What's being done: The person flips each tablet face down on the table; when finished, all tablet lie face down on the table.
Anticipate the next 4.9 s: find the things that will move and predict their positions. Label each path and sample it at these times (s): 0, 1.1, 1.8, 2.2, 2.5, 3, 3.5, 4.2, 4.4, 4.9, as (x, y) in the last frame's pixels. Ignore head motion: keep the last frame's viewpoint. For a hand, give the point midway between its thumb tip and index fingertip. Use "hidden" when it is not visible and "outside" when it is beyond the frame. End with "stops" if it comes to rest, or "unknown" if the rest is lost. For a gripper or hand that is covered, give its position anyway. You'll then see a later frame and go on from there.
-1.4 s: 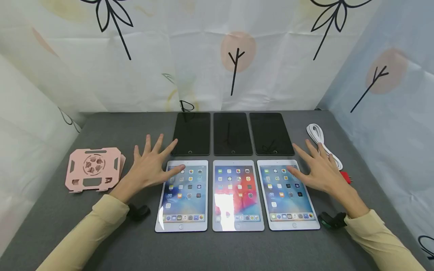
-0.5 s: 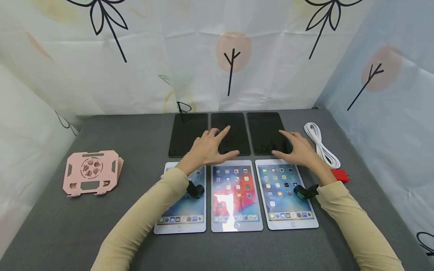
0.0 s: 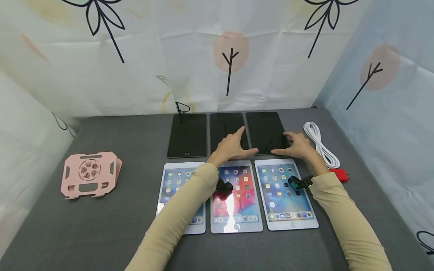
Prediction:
space gray tablet with black front: (267, 133) (267, 133) (269, 129) (270, 127) (274, 125) (273, 124) (268, 123) (261, 121) (258, 120) (253, 123)
left hand: (250, 138) (256, 143) (257, 142) (259, 143) (265, 144) (266, 138) (263, 122) (265, 121) (260, 123) (252, 127)
right hand: (279, 142) (282, 138) (284, 134) (285, 130) (287, 128) (284, 126) (275, 125) (263, 132) (260, 139) (259, 143)

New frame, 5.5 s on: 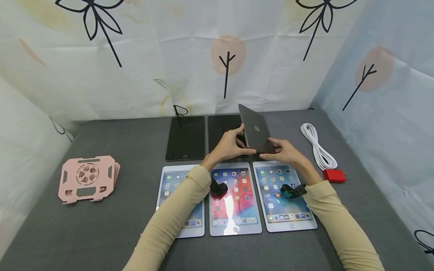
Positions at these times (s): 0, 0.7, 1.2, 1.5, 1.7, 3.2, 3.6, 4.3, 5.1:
space gray tablet with black front: (256, 129) (266, 132) stops
left hand: (248, 137) (256, 141) (255, 144) (256, 154) (256, 157) (223, 142) (213, 144) (215, 148) (216, 148)
right hand: (265, 146) (276, 147) (279, 147) (279, 146) (278, 145) (246, 144) (239, 146) stops

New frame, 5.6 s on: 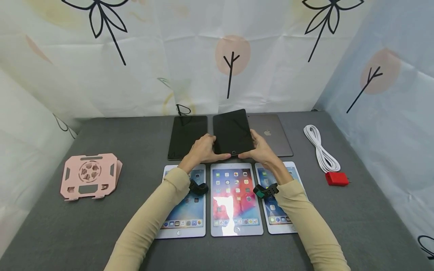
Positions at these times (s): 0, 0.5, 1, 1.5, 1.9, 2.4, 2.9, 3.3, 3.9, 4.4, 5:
space gray tablet with black front: (233, 133) (238, 131) (241, 129) (244, 126) (247, 126) (250, 124) (251, 124) (248, 124) (242, 124) (235, 127) (229, 131)
left hand: (221, 147) (226, 147) (229, 145) (235, 144) (239, 144) (245, 145) (248, 144) (242, 132) (241, 125) (232, 127) (218, 134)
right hand: (243, 142) (248, 139) (248, 136) (252, 133) (254, 132) (255, 130) (254, 129) (250, 129) (240, 138) (238, 146) (238, 149)

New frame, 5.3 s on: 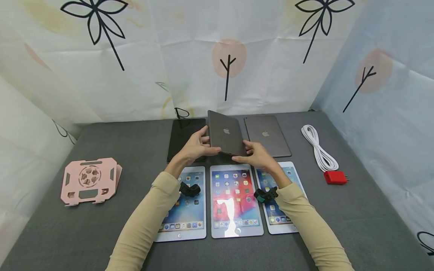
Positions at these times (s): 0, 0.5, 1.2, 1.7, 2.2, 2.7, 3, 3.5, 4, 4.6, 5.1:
left hand: (212, 137) (213, 141) (215, 145) (215, 148) (215, 149) (214, 149) (205, 148) (180, 150) (173, 153) (174, 151) (175, 150)
right hand: (239, 150) (241, 149) (241, 151) (242, 151) (242, 151) (234, 149) (222, 146) (207, 148) (202, 153) (200, 153) (198, 148)

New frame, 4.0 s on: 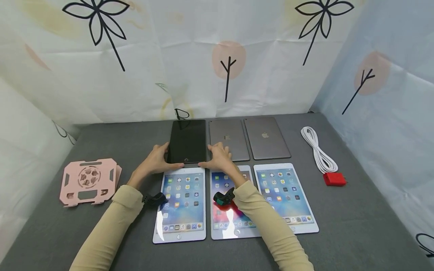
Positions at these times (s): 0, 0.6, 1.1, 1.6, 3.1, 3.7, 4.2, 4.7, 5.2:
space gray tablet with black front: (188, 141) (188, 141) (188, 138) (195, 135) (207, 129) (206, 128) (203, 128) (196, 128) (187, 132)
left hand: (173, 154) (174, 152) (175, 151) (183, 150) (202, 148) (203, 147) (195, 129) (192, 130) (180, 135)
right hand: (202, 155) (200, 154) (198, 149) (202, 145) (210, 135) (207, 134) (200, 134) (195, 145) (192, 152)

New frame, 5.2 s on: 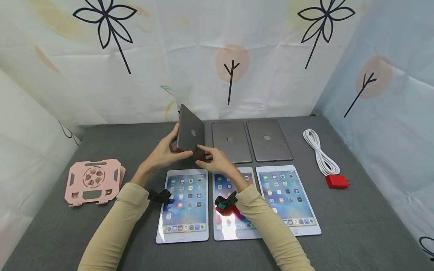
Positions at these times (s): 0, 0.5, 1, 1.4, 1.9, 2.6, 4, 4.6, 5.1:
space gray tablet with black front: (191, 133) (187, 138) (189, 139) (191, 141) (191, 143) stops
left hand: (184, 137) (172, 143) (173, 145) (176, 148) (177, 152) (177, 155) (223, 157) (250, 166) (260, 175)
right hand: (195, 154) (200, 152) (203, 151) (203, 156) (203, 157) (203, 157) (230, 160) (268, 171) (292, 177)

